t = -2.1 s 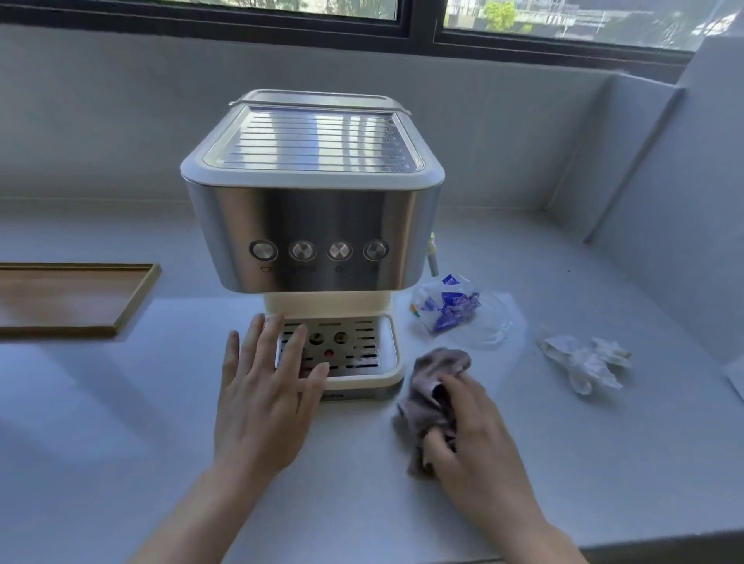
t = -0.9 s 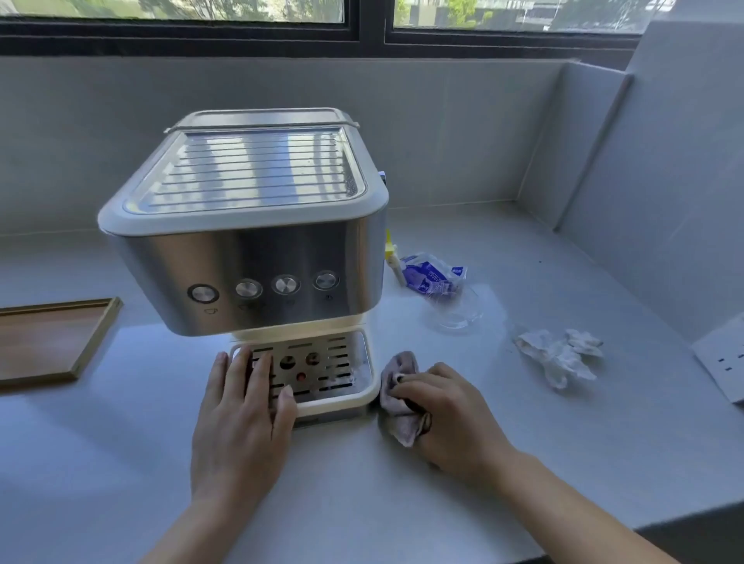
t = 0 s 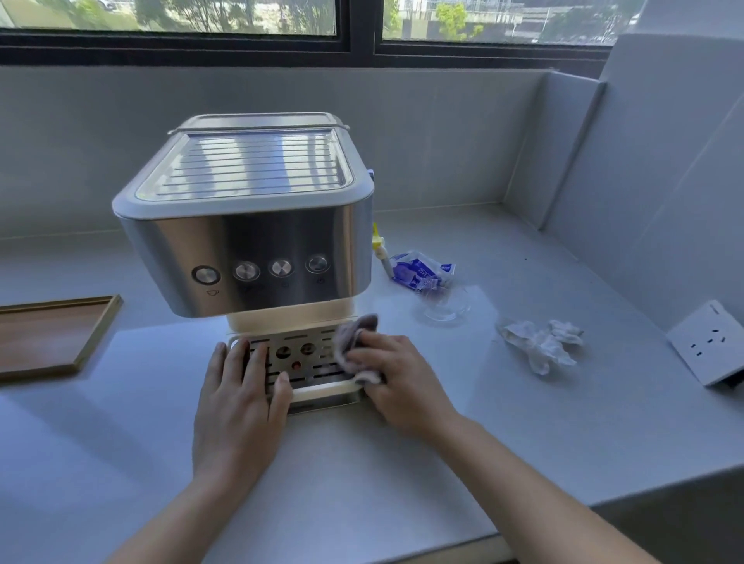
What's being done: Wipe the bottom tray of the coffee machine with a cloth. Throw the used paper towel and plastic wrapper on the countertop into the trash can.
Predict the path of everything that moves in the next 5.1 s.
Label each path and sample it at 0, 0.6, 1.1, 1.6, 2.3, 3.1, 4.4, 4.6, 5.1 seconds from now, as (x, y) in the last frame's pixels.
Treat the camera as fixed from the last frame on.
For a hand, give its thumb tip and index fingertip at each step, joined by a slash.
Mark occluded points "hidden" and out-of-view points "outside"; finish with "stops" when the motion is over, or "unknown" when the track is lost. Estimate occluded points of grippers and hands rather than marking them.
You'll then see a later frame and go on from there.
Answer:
gray-brown cloth: (355, 347) (308, 358) (312, 367) (285, 368) (307, 374) (50, 438) (10, 462) stops
left hand: (278, 375)/(256, 350) (257, 379)/(249, 347) (259, 380)/(250, 347) (247, 370)/(263, 344) (297, 404)/(280, 379) outside outside outside (116, 524)/(152, 435)
right hand: (367, 375)/(349, 365) (331, 385)/(323, 395) (335, 394)/(325, 402) (284, 384)/(273, 376) (316, 402)/(319, 370) (25, 465)/outside outside/(5, 422) (8, 493)/(57, 404) (251, 525)/(287, 437)

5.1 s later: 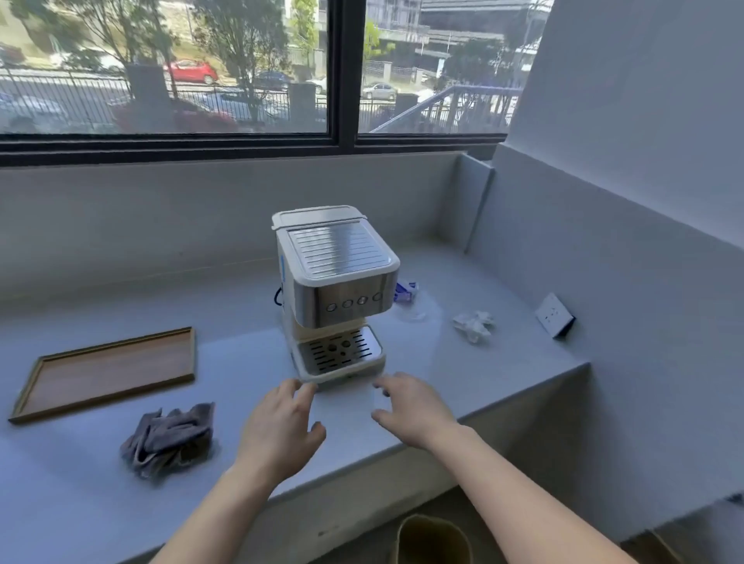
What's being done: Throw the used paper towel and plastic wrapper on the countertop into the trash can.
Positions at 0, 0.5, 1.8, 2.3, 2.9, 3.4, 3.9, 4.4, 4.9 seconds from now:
larger crumpled white paper towel: (471, 328) (471, 328) (445, 363) (418, 431) outside outside outside stops
smaller crumpled white paper towel: (485, 319) (485, 319) (481, 349) (468, 415) (450, 533) outside (424, 558) hidden hidden
left hand: (319, 417)/(312, 385) (437, 381)/(427, 356) (457, 367)/(455, 360) (448, 443)/(446, 430) outside/(427, 554) outside outside (449, 542)/(441, 524) (443, 404)/(435, 386)
right hand: (374, 408)/(373, 377) (489, 355)/(481, 342) (486, 346)/(480, 348) (474, 421)/(471, 417) (456, 533)/(447, 532) (440, 563)/(434, 561) (440, 551)/(434, 549) (449, 517)/(441, 512) (457, 390)/(448, 383)

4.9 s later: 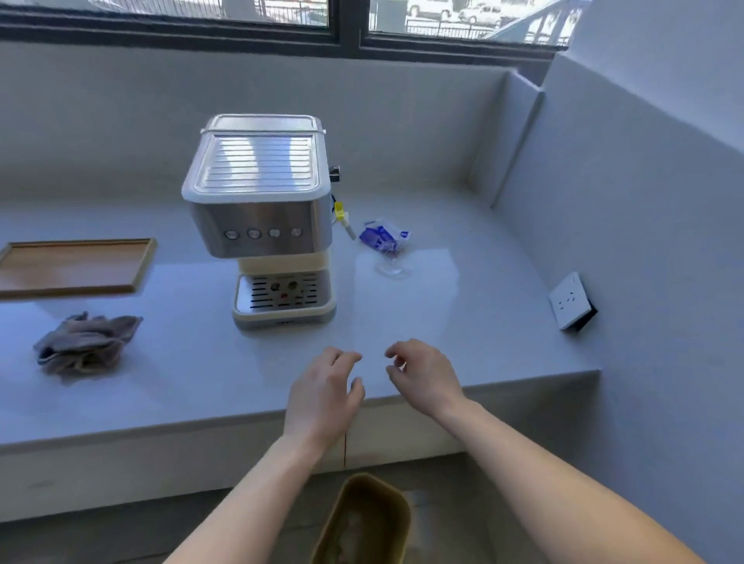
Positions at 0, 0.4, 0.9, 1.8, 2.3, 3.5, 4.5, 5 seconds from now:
blue and white plastic wrapper: (382, 237) (382, 237) (384, 234) (384, 276) (360, 406) (366, 522) (353, 525) (353, 525)
clear plastic lid: (393, 266) (393, 266) (398, 262) (356, 328) (317, 474) (353, 560) hidden hidden
left hand: (359, 377)/(359, 354) (388, 292)/(377, 276) (389, 256)/(372, 259) (341, 334)/(336, 329) (296, 490)/(293, 476) (337, 562)/(334, 555) outside/(300, 554) outside
right hand: (392, 364)/(387, 354) (415, 268)/(409, 262) (421, 249)/(409, 245) (408, 296)/(407, 297) (380, 451)/(383, 448) (379, 548)/(374, 531) (366, 545)/(358, 520) (255, 546)/(254, 506)

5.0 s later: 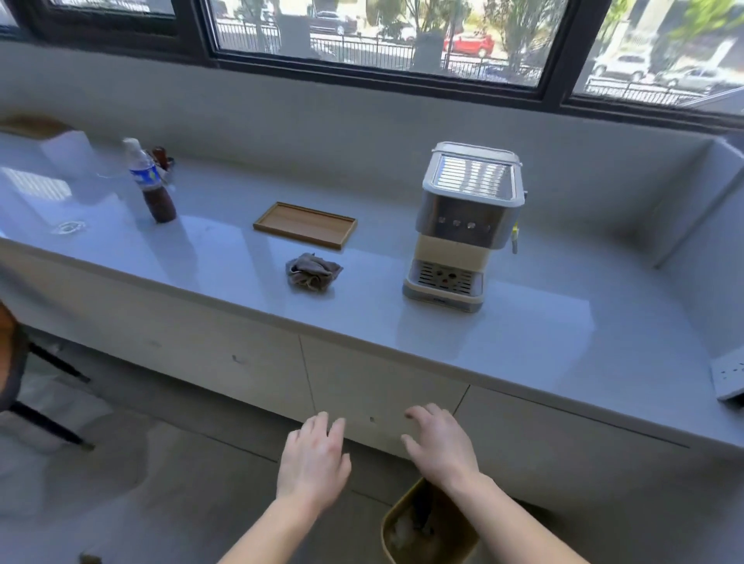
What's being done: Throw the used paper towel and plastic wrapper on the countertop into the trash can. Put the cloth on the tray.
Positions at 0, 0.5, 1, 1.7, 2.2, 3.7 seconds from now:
gray-brown cloth: (313, 272) (313, 272) (313, 272) (312, 270) (309, 268) (313, 222)
left hand: (345, 456)/(339, 425) (277, 345)/(277, 320) (293, 277)/(295, 259) (307, 275)/(321, 255) (299, 264)/(309, 259) (303, 221)/(315, 208)
right hand: (402, 430)/(404, 406) (329, 332)/(333, 316) (325, 276)/(332, 259) (309, 279)/(319, 254) (308, 263)/(315, 262) (315, 224)/(317, 213)

